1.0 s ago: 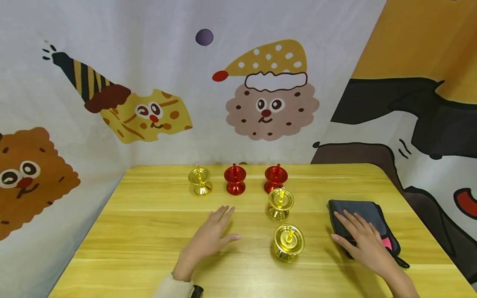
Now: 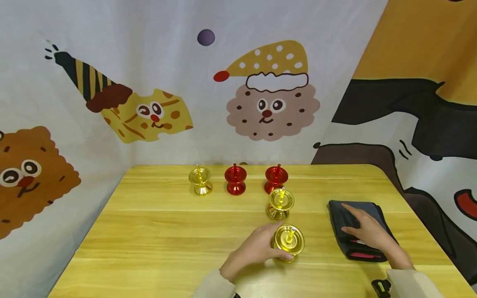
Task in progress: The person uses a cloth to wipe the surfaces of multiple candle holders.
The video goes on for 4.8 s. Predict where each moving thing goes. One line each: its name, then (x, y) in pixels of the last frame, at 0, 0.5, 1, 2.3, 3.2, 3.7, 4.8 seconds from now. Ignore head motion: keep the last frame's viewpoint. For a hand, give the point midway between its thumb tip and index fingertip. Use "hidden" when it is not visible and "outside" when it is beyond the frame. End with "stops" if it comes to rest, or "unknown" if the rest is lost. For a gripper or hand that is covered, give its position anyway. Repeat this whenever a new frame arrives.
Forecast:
dark gray and pink cloth: (359, 227) (359, 227) (359, 226) (351, 232) (312, 238) (302, 244) (298, 247)
gold candle holder: (288, 243) (288, 243) (287, 242) (281, 239) (289, 231) (282, 227) (277, 228)
left hand: (291, 238) (291, 239) (291, 241) (284, 236) (293, 229) (291, 226) (288, 227)
right hand: (344, 218) (340, 220) (340, 222) (353, 218) (323, 211) (298, 221) (289, 229)

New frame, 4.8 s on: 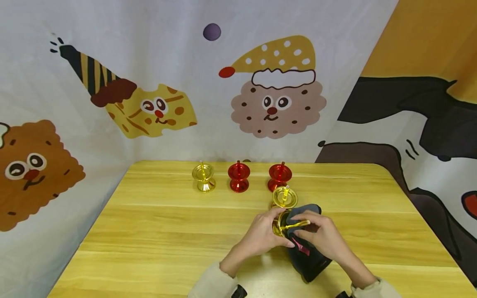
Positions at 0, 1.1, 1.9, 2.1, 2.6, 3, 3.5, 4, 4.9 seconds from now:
gold candle holder: (281, 227) (285, 228) (281, 228) (281, 229) (281, 230) (284, 229) (280, 228) (288, 240) (287, 236)
right hand: (293, 228) (308, 224) (297, 231) (295, 234) (302, 233) (314, 221) (299, 230) (303, 227) (304, 227)

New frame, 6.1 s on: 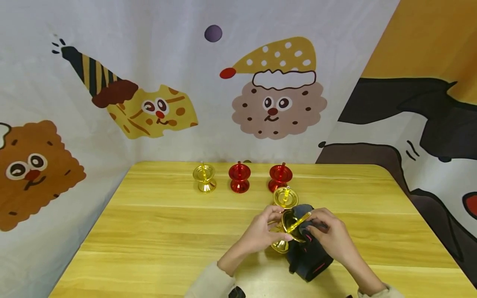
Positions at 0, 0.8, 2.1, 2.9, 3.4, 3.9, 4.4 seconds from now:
left hand: (291, 225) (289, 222) (284, 218) (285, 213) (292, 230) (293, 231) (296, 234)
right hand: (308, 225) (298, 228) (311, 224) (305, 226) (311, 225) (312, 225) (303, 229)

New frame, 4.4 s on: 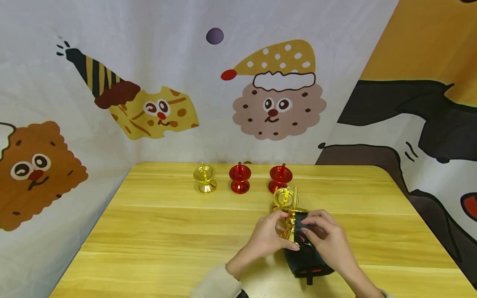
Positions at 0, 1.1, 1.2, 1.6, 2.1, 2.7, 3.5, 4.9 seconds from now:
left hand: (297, 234) (293, 235) (291, 234) (289, 228) (290, 233) (289, 231) (287, 232) (285, 221)

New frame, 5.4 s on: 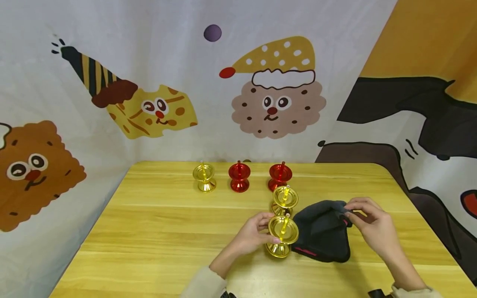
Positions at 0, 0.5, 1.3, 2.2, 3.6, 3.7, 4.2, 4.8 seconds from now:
dark gray and pink cloth: (323, 232) (335, 226) (333, 227) (329, 223) (333, 216) (331, 212) (303, 203) (292, 209)
gold candle holder: (282, 235) (289, 240) stops
gold candle holder: (284, 200) (284, 200) (284, 200) (284, 200) (266, 200) (268, 199) (278, 201) (274, 204)
left hand: (280, 229) (287, 237) (276, 203) (284, 198) (269, 195) (271, 194) (282, 196) (281, 200)
right hand: (348, 213) (368, 207) (355, 215) (337, 229) (360, 191) (357, 187) (317, 189) (294, 202)

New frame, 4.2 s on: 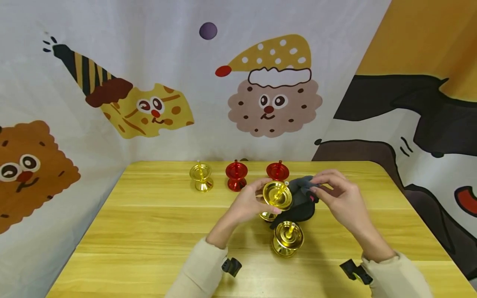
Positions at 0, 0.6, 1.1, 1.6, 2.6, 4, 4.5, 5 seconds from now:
dark gray and pink cloth: (300, 202) (289, 208) (286, 210) (286, 210) (295, 210) (294, 207) (290, 209) (289, 209)
right hand: (314, 187) (291, 201) (284, 204) (285, 203) (297, 195) (302, 197) (292, 197) (290, 204)

